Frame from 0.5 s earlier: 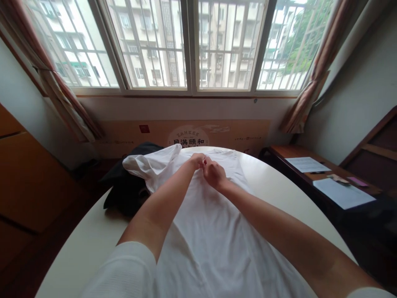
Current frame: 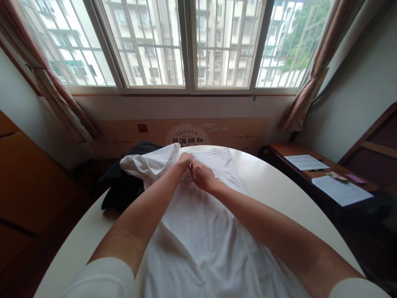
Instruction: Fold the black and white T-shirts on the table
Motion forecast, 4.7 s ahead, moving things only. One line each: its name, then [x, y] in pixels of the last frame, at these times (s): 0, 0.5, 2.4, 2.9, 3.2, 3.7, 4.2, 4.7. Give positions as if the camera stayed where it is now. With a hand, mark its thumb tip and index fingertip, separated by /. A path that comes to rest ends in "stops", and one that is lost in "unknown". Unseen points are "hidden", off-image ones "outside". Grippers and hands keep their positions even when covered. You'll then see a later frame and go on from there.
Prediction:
right hand: [192, 168]/[190, 167] [220, 174]/[218, 169] [213, 182]/[216, 171] [214, 175]/[216, 168] [214, 177]/[216, 168] [205, 185]/[205, 172] [206, 183]/[204, 170] [201, 188]/[202, 173]

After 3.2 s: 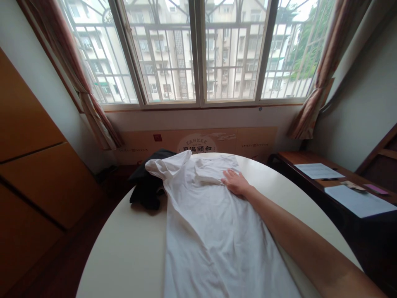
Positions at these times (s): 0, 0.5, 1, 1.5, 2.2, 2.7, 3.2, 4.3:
right hand: [221, 179]/[224, 171] [213, 186]/[213, 175] [214, 184]/[213, 173] [210, 188]/[211, 176] [214, 190]/[208, 181] [213, 189]/[208, 181] [215, 184]/[214, 175] [222, 180]/[222, 174]

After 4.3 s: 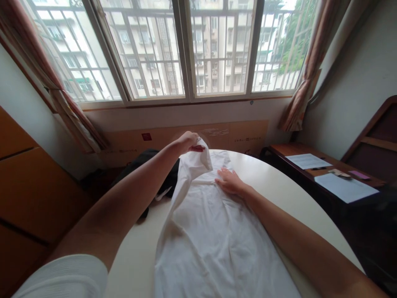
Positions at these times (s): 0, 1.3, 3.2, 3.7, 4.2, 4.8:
white T-shirt: [210, 219] [220, 217] [217, 223] [219, 224] [219, 227] [219, 230]
right hand: [215, 179]/[215, 173] [224, 161]/[226, 162] [215, 205]/[210, 190] [220, 200]/[211, 187] [216, 205]/[211, 190] [219, 205]/[211, 194]

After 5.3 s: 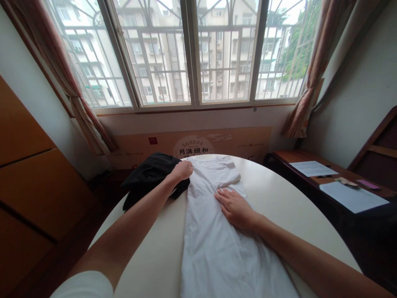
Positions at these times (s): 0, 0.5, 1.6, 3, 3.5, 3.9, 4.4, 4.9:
left hand: [190, 169]/[192, 169] [194, 166]/[193, 160] [193, 164]/[189, 154] unknown
right hand: [222, 206]/[214, 195] [221, 205]/[214, 194] [220, 171]/[221, 165] [205, 243]/[203, 214] outside unknown

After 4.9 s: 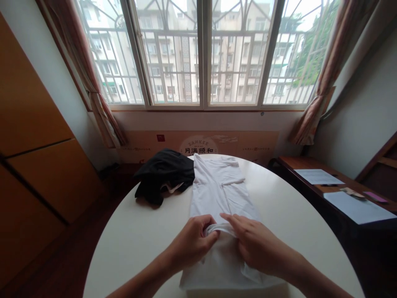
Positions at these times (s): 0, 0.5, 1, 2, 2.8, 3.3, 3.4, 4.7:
white T-shirt: [221, 214] [222, 214] [223, 219] [226, 224] [224, 198] [223, 196] [224, 197] [220, 208]
left hand: [219, 233]/[215, 239] [209, 224]/[208, 224] [203, 239]/[211, 230] unknown
right hand: [240, 245]/[220, 218] [236, 227]/[231, 214] [244, 233]/[234, 220] outside/[279, 268] [231, 162]/[233, 162] [235, 163]/[234, 162] [234, 163]/[234, 162] [234, 246]/[230, 216]

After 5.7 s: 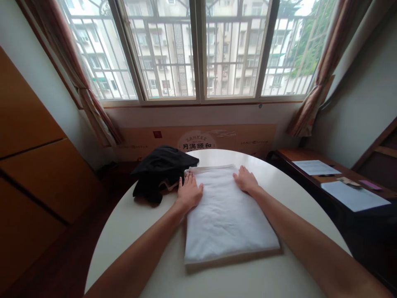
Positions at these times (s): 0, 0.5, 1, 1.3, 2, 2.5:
white T-shirt: [226, 212] [226, 212] [250, 186] [255, 181] stops
left hand: [201, 183]/[195, 174] [200, 183]/[195, 174] [250, 223]/[246, 201] [254, 209]/[251, 194] [256, 214]/[252, 198] [231, 227]/[233, 229]
right hand: [235, 173]/[240, 167] [233, 178]/[233, 178] [254, 166]/[255, 166] [258, 162]/[260, 162] [237, 170]/[240, 162] [226, 203]/[225, 188]

